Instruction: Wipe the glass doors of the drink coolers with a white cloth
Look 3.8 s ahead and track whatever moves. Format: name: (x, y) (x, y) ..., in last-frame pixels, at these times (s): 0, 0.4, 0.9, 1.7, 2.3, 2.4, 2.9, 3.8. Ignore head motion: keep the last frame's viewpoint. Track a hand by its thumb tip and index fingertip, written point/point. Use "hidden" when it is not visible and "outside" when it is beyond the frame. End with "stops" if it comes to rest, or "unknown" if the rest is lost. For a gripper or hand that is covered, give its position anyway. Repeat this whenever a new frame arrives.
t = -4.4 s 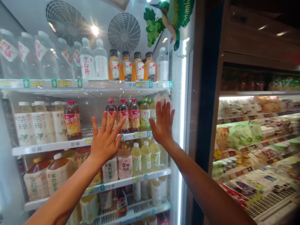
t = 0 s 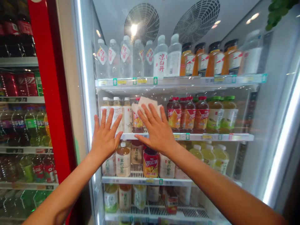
white cloth: (147, 108) (145, 103) (176, 111) (298, 108) (288, 89) (259, 85) (179, 69) (169, 70)
right hand: (131, 140)/(136, 114) (126, 132)/(135, 107) (162, 135)/(171, 111) (254, 128)/(291, 106) (238, 114)/(273, 89) (223, 110)/(256, 82) (165, 98)/(164, 70) (152, 100)/(159, 73)

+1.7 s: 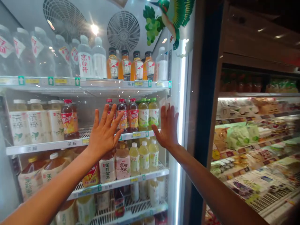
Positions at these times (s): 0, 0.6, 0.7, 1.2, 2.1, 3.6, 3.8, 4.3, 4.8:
white cloth: (166, 110) (155, 96) (137, 93) (66, 76) (53, 76) (143, 113) (135, 121) (130, 134) (130, 137)
left hand: (122, 130)/(123, 112) (114, 127)/(116, 109) (104, 124)/(103, 105) (48, 105)/(39, 81) (40, 118)/(27, 96) (113, 121)/(113, 103) (111, 138)/(109, 122) (111, 158)/(108, 144) (110, 157)/(108, 144)
right hand: (150, 127)/(163, 109) (136, 117)/(147, 96) (123, 114)/(133, 91) (55, 105)/(58, 75) (47, 107)/(49, 78) (128, 133)/(138, 110) (122, 142)/(128, 124) (118, 151)/(122, 137) (117, 157)/(122, 142)

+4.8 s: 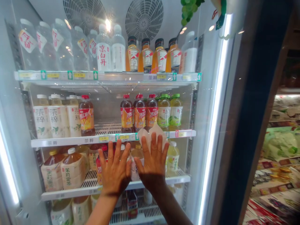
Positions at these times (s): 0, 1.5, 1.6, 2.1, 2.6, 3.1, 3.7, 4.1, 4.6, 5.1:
white cloth: (153, 137) (195, 154) (207, 138) (203, 155) (199, 178) (210, 162) (205, 169) (153, 164) (106, 149) (92, 157)
right hand: (137, 159)/(144, 142) (177, 163)/(188, 148) (187, 157)/(199, 142) (182, 172)/(197, 158) (180, 183)/(196, 168) (187, 179)/(202, 164) (185, 176)/(200, 161) (131, 183)/(142, 162) (88, 171)/(93, 153) unknown

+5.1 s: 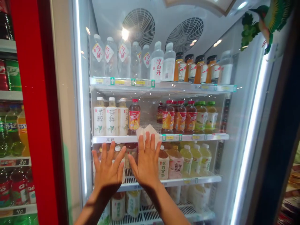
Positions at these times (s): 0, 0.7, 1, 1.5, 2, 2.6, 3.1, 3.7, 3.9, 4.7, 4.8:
white cloth: (157, 152) (139, 162) (140, 174) (180, 160) (224, 156) (193, 163) (220, 138) (194, 162) (224, 133) (206, 138) (194, 157)
left hand: (121, 161)/(124, 148) (116, 171)/(119, 157) (116, 173)/(120, 160) (148, 171)/(151, 164) unknown

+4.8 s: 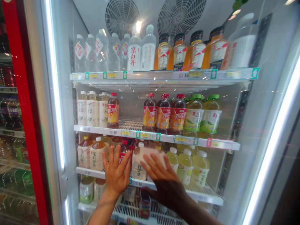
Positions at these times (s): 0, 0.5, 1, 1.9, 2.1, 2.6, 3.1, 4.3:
white cloth: (152, 158) (147, 175) (173, 156) (174, 172) (166, 163) (142, 155) (130, 126) (108, 118)
right hand: (144, 183)/(145, 158) (145, 196)/(141, 174) (159, 182)/(158, 165) (163, 195)/(161, 174) (150, 191)/(150, 169) (137, 177)/(137, 151) (113, 159)/(114, 136) (100, 146)/(99, 122)

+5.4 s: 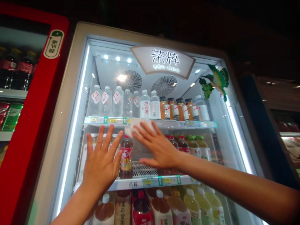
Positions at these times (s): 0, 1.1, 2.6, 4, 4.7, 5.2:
white cloth: (139, 129) (209, 135) (109, 112) (165, 170) (196, 194) (227, 172)
left hand: (120, 150)/(123, 131) (199, 133)/(206, 117) (99, 130)/(99, 109) (136, 192)/(142, 170) (171, 211)/(176, 187) (203, 206)/(210, 186)
right hand: (141, 153)/(136, 127) (214, 151)/(211, 125) (112, 132)/(104, 107) (152, 205)/(151, 166) (180, 213)/(186, 185) (215, 201)/(225, 179)

